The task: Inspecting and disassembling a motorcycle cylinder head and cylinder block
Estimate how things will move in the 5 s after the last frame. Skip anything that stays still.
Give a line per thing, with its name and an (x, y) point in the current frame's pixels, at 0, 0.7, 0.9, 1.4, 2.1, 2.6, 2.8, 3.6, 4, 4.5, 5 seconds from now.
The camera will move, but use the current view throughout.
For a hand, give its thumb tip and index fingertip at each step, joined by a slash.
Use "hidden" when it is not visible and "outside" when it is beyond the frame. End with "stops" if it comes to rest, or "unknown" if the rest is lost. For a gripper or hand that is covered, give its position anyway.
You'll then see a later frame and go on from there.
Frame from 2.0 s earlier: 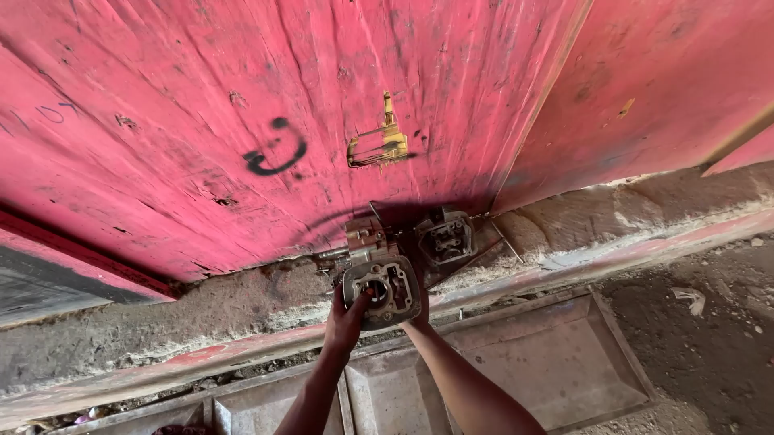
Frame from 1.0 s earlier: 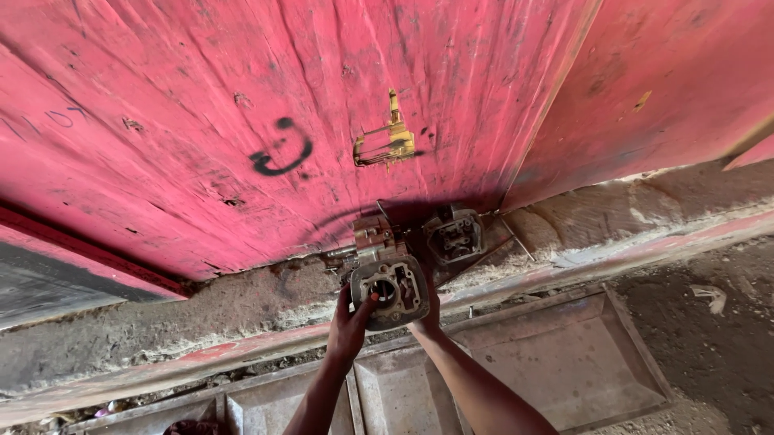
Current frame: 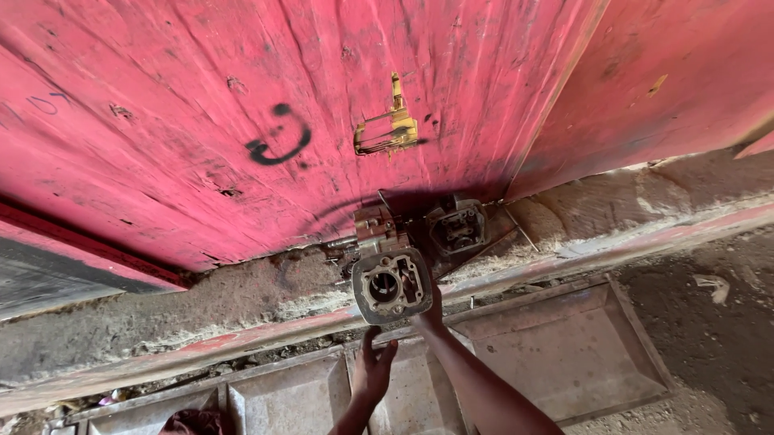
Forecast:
grey metal cylinder block: (392, 285) (394, 288) (395, 285) (393, 282) (393, 287) (393, 284) (395, 286) (392, 301) (389, 294) stops
left hand: (394, 340)/(381, 327) (415, 313)/(407, 291) (420, 307)/(415, 294) (421, 293)/(416, 276) (427, 302)/(419, 279) (419, 308)/(411, 283) (403, 329)/(400, 315) (386, 318)/(383, 294) (407, 301)/(401, 283) (407, 297)/(403, 284) (413, 287)/(406, 272)
right hand: (409, 279)/(410, 271) (418, 263)/(421, 258) (422, 265)/(424, 260) (409, 259)/(411, 255) (416, 281)/(417, 274) (412, 277)/(414, 259) (417, 288)/(412, 265) (437, 271)/(409, 276) (430, 269)/(410, 272) stops

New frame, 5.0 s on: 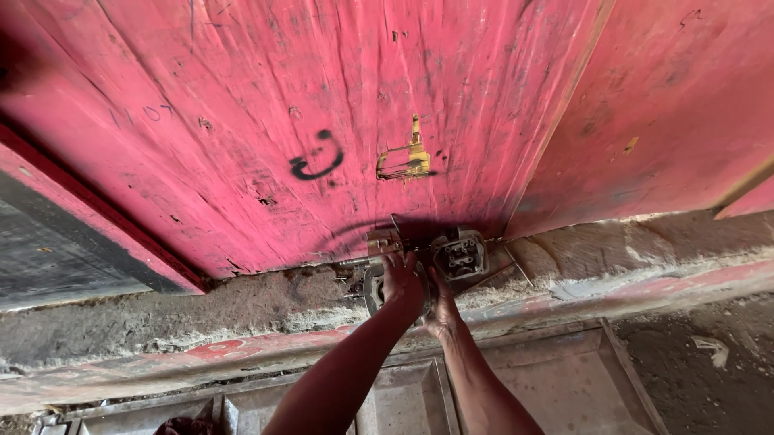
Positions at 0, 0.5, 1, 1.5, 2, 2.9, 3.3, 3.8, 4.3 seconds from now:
left hand: (416, 286)/(411, 275) (413, 286)/(412, 285) (415, 287)/(412, 286) (414, 285)/(411, 285) (413, 286)/(413, 277) (399, 272)/(403, 268) (400, 268)/(404, 263) (349, 265)/(353, 262) (366, 301)/(394, 300)
right hand: (432, 262)/(417, 266) (431, 267)/(420, 269) (428, 262)/(417, 264) (427, 267)/(417, 269) (424, 261)/(412, 260) (406, 266)/(413, 263) (401, 274)/(403, 254) (406, 261)/(406, 251) (409, 263)/(408, 252)

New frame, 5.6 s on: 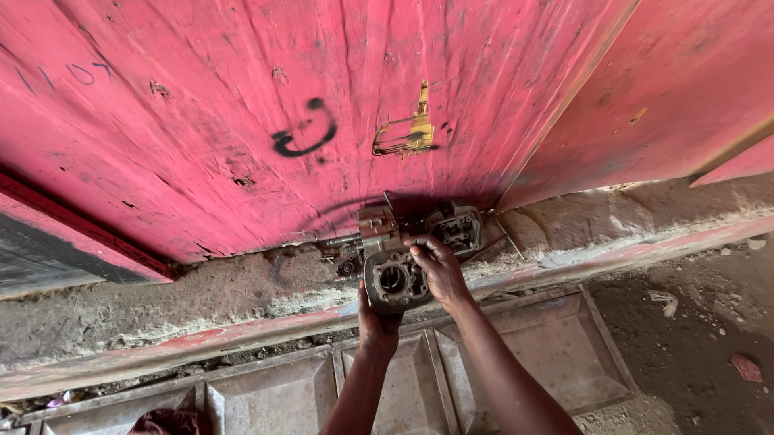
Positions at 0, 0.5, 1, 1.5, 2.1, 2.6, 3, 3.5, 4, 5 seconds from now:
left hand: (359, 279)/(384, 276) (363, 286)/(387, 276) (362, 283)/(385, 277) (362, 275)/(385, 271) (359, 267)/(371, 266) (357, 240)/(387, 248) (356, 235)/(386, 246) (359, 236)/(392, 250) stops
right hand: (412, 248)/(405, 242) (413, 251)/(407, 249) (407, 250)/(401, 244) (408, 242)/(403, 237) (424, 245)/(422, 240) (421, 245)/(420, 239) (419, 245)/(418, 239) (421, 244)/(418, 237) (409, 244)/(410, 238) (421, 261)/(416, 256)

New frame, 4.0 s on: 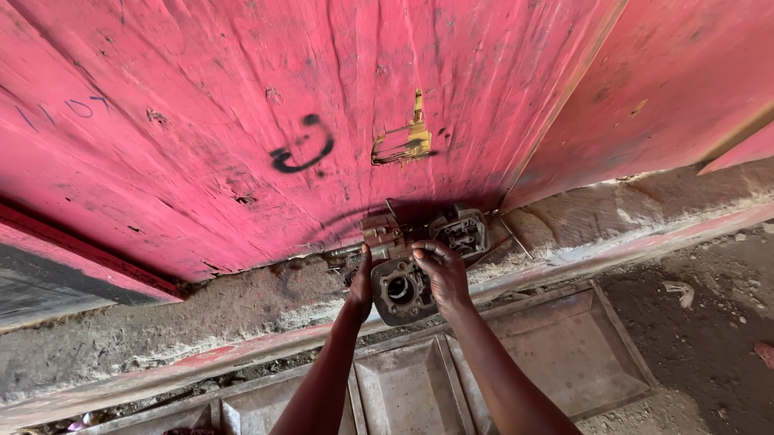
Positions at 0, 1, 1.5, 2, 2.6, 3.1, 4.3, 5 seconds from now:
left hand: (364, 244)/(399, 259) (365, 242)/(398, 259) (363, 244)/(393, 260) (364, 249)/(393, 257) (378, 265)/(381, 260) (420, 313)/(419, 306) (418, 288)/(414, 286) (400, 289)/(401, 292)
right hand: (413, 251)/(413, 245) (426, 267)/(421, 262) (430, 267)/(429, 260) (436, 263)/(434, 257) (435, 273)/(433, 266) (429, 283)/(429, 278) (419, 298)/(417, 286) (410, 242)/(412, 213)

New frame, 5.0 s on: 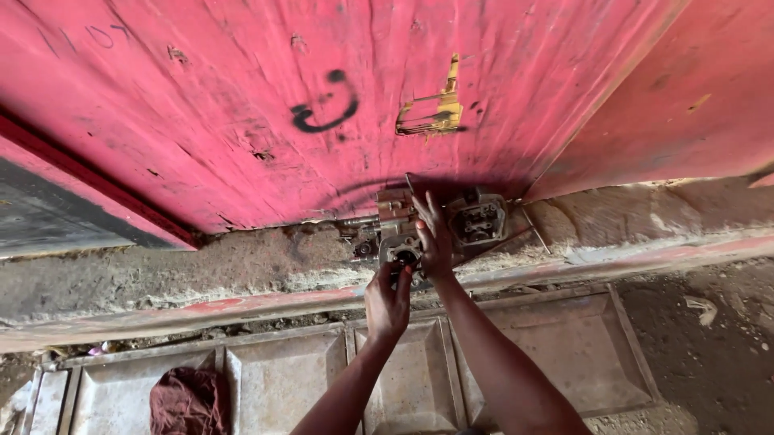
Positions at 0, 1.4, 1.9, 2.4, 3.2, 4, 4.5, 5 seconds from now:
grey metal cylinder block: (406, 257) (404, 264) (407, 265) (408, 260) (406, 258) (407, 256) (408, 257) (393, 282)
left hand: (406, 267)/(407, 271) (424, 286)/(425, 283) (368, 220)/(361, 219) (370, 226)/(361, 221) (416, 270)/(421, 271) (425, 268)/(423, 264) (440, 259)/(428, 260) (409, 289)/(406, 268)
right hand: (422, 221)/(429, 192) (425, 280)/(426, 272) (426, 292)/(429, 290) (434, 291)/(430, 293) (430, 278)/(433, 271) (432, 284)/(437, 278) (433, 282)/(437, 277) (416, 278)/(418, 265)

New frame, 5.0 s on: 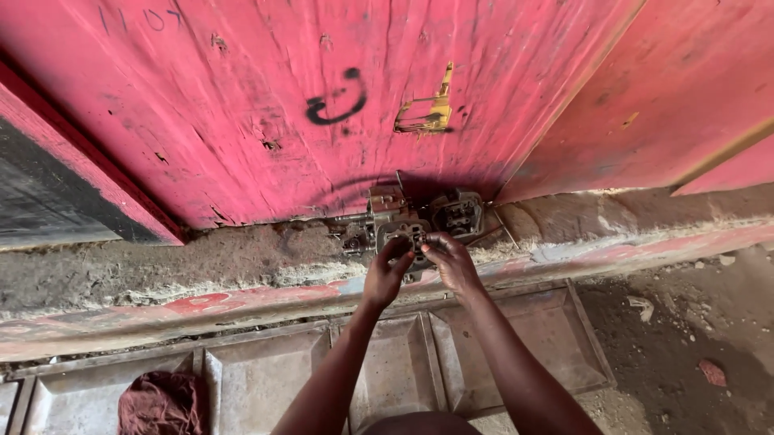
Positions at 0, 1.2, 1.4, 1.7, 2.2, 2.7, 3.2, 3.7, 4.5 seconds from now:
thin dark timing chain: (420, 248) (423, 272) (432, 274) (432, 272) hidden hidden hidden hidden hidden
left hand: (417, 254)/(412, 239) (439, 292)/(432, 273) (442, 277)/(433, 254) (430, 270)/(428, 253) (425, 276)/(430, 260) (421, 278)/(428, 259) (423, 284)/(430, 258) (422, 282)/(430, 258) (420, 283)/(433, 252)
right hand: (420, 248)/(421, 238) (426, 295)/(425, 292) (426, 295)/(424, 295) (437, 282)/(433, 284) (443, 285)/(448, 272) (419, 270)/(419, 275) (445, 203)/(440, 185) (414, 191)/(426, 172) (387, 196)/(401, 160)

